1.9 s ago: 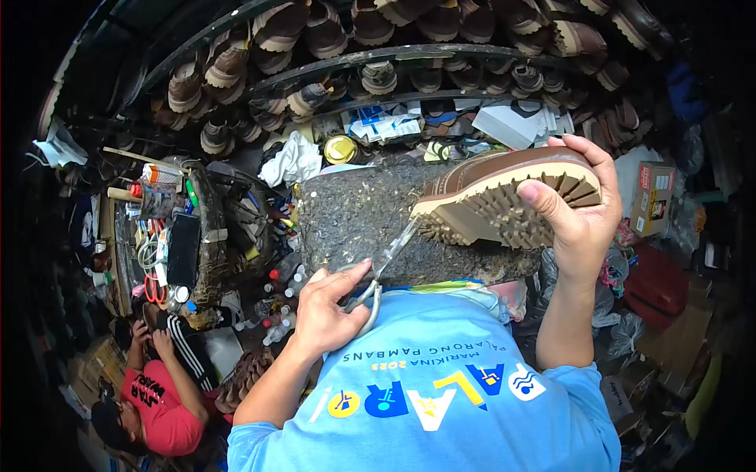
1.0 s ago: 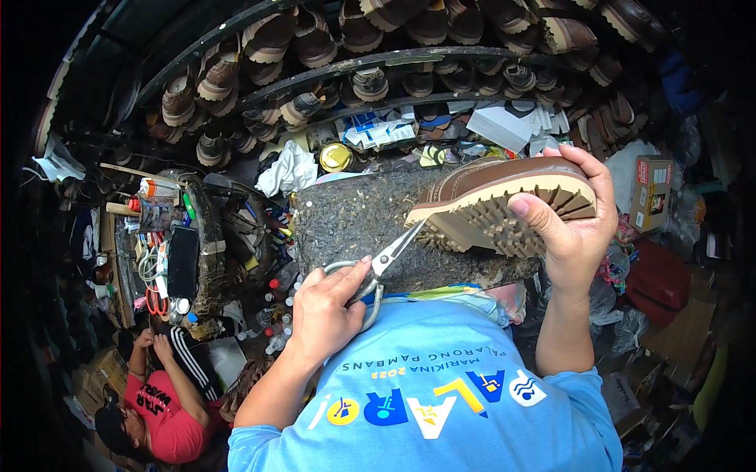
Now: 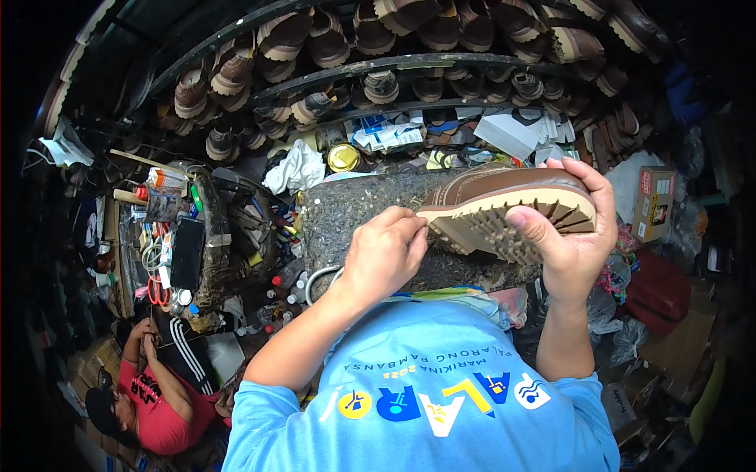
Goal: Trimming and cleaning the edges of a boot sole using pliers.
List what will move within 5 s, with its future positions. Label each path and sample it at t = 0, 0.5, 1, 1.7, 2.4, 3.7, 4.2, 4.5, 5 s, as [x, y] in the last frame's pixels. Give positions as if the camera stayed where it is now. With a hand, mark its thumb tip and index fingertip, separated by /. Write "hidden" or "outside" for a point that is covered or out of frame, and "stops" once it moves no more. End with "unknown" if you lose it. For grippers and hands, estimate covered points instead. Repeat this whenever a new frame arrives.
metal scissors with gray loop handles: [331, 281] [331, 281] [351, 268] [388, 253] [389, 251] [355, 295] stops
left hand: [421, 234]/[420, 220] [399, 202]/[384, 198] [332, 310]/[331, 278] [360, 283]/[382, 241] [361, 279]/[384, 241] [431, 216]/[428, 212] [441, 216]/[442, 208] [415, 219]/[413, 210] [424, 221]/[425, 210]
right hand: [511, 210]/[562, 159] [498, 208]/[552, 153] [520, 189]/[564, 143] [527, 192]/[569, 150] [530, 195]/[571, 154] [504, 222]/[563, 167] [528, 197]/[572, 157] [530, 200]/[577, 160] [534, 204]/[580, 163]

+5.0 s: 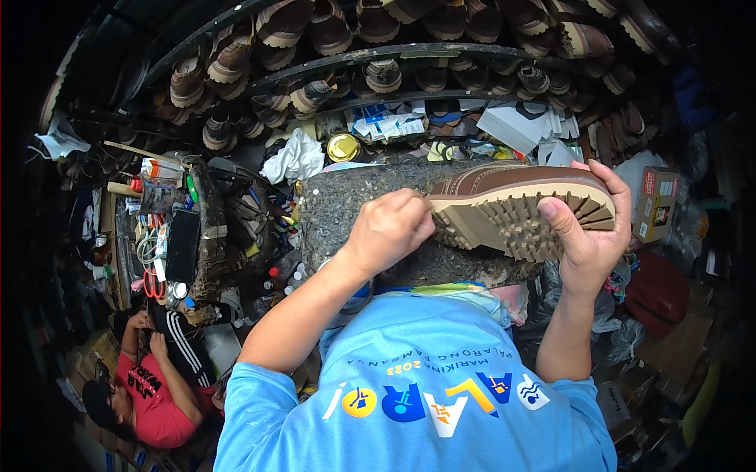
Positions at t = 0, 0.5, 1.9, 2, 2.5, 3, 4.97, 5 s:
brown leather boot with tan lug sole: [520, 210] [518, 210] [540, 204] [539, 205] [531, 219] [526, 225] [510, 222] [510, 222]
metal scissors with gray loop handles: [359, 291] [359, 291] [424, 221] [424, 220] [400, 254] [397, 255] [353, 258] [353, 258]
left hand: [427, 215]/[428, 204] [429, 222]/[432, 209] [381, 240]/[421, 207] [380, 237]/[420, 207] [362, 292]/[387, 249] [358, 290]/[383, 250] [380, 209]/[375, 205] [371, 214]/[370, 210]
right hand: [543, 203]/[590, 162] [543, 201]/[590, 160] [602, 177]/[605, 157] [602, 177]/[605, 158] [586, 220]/[613, 190] [572, 237]/[611, 202] [539, 270]/[602, 212] [542, 264]/[603, 208]

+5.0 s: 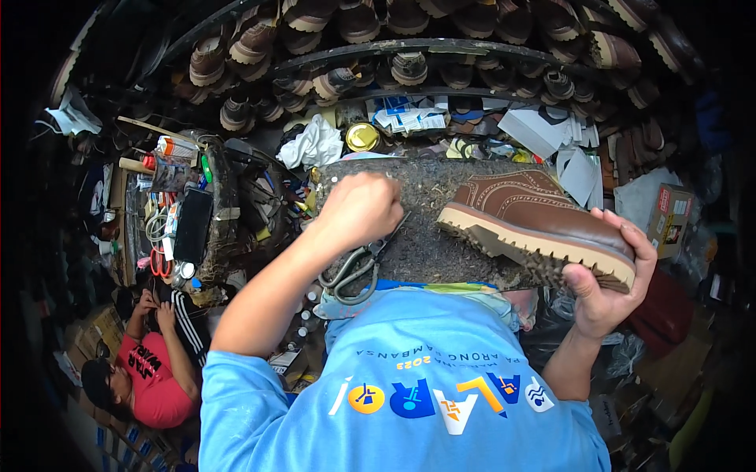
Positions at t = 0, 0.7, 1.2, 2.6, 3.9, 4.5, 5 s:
brown leather boot with tan lug sole: [533, 228] [539, 226] [538, 229] [542, 232] [546, 243] [543, 241] [539, 246]
metal scissors with gray loop handles: [367, 250] [367, 250] [393, 228] [398, 218] [419, 256] [379, 253] [359, 277]
left hand: [390, 206]/[389, 201] [446, 224]/[447, 217] [397, 244]/[386, 238] [365, 237]/[401, 203] [382, 287]/[408, 248] [362, 282]/[368, 258] [446, 232]/[441, 229]
right hand: [560, 273]/[623, 223] [568, 261]/[626, 218] [573, 261]/[628, 221] [621, 218]/[624, 202] [585, 281]/[636, 250] [577, 292]/[634, 253] [547, 316]/[624, 269]

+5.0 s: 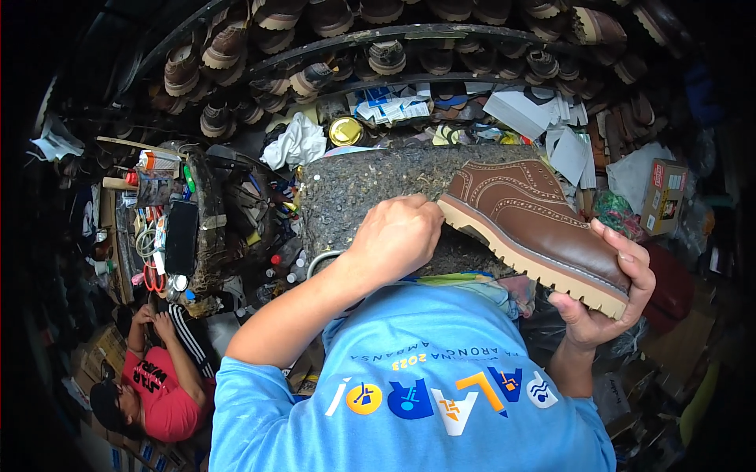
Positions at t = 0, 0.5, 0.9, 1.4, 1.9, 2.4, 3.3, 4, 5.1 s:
brown leather boot with tan lug sole: [532, 231] [538, 225] [537, 227] [541, 220] [541, 220] [539, 225] [538, 224] [535, 223] [523, 253]
metal scissors with gray loop handles: [331, 263] [331, 263] [331, 263] [331, 263] [331, 263] [331, 263] [331, 263] [359, 255] [389, 231]
left hand: [435, 223]/[430, 220] [436, 211]/[433, 205] [442, 208]/[430, 203] [442, 211]/[444, 204] [444, 211]/[441, 205] [436, 207]/[437, 202] [442, 209]/[442, 203] [334, 295]/[335, 266] [345, 253]/[394, 206]
right hand: [544, 304]/[623, 250] [580, 274]/[635, 231] [562, 286]/[630, 239] [598, 252]/[636, 217] [601, 245]/[635, 216] [598, 273]/[634, 237] [599, 272]/[631, 239] [602, 267]/[617, 241] [522, 267]/[478, 182]

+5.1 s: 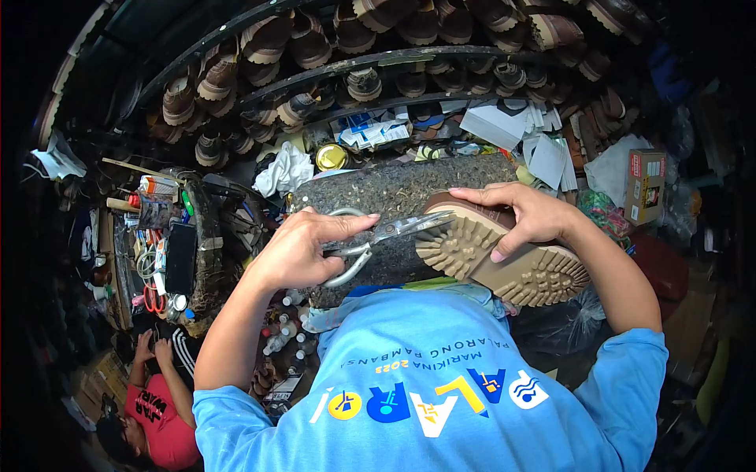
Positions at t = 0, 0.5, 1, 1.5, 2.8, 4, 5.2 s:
brown leather boot with tan lug sole: [499, 250] [492, 262] [491, 261] [482, 247] [480, 254] stops
metal scissors with gray loop handles: [370, 237] [340, 250] [340, 251] [367, 258] [352, 259] [355, 265] [345, 257]
left hand: [333, 264]/[374, 218] [293, 275]/[334, 234] [295, 271]/[336, 234] [334, 296]/[354, 249] [321, 299]/[338, 245] [313, 297]/[344, 249] [294, 285]/[332, 239]
right hand: [500, 263]/[451, 190] [498, 281]/[446, 207] [495, 281]/[447, 207] [477, 254]/[456, 186] [487, 272]/[451, 189] [492, 281]/[448, 198] [492, 278]/[445, 195]

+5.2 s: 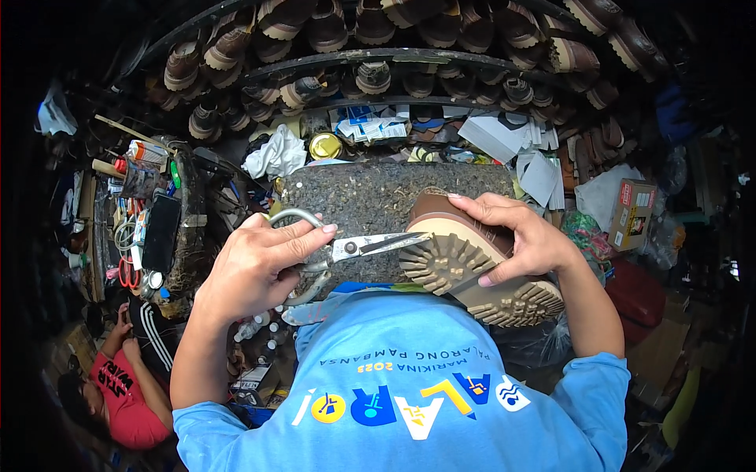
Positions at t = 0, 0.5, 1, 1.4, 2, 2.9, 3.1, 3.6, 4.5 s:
brown leather boot with tan lug sole: [476, 260] [485, 241] [479, 237] [478, 247] [477, 266] [471, 242] [471, 241] [470, 229] [452, 231]
metal scissors with gray loop handles: [340, 250] [341, 240] [341, 240] [336, 250] [345, 254] [355, 244] [355, 242] [347, 247] [302, 263]
left hand: [281, 274]/[330, 229] [306, 288]/[312, 261] [225, 267]/[223, 253] [310, 284]/[320, 254] [296, 281]/[333, 240] [312, 278]/[338, 232] [303, 277]/[334, 227] [298, 281]/[331, 231] [397, 242]/[396, 232]
right hand: [485, 287]/[449, 198] [484, 262]/[469, 187] [466, 252]/[449, 190] [473, 261]/[450, 188] [478, 293]/[443, 199] [470, 264]/[469, 172] [469, 263]/[469, 173] [474, 256]/[469, 176] [467, 269]/[440, 200]

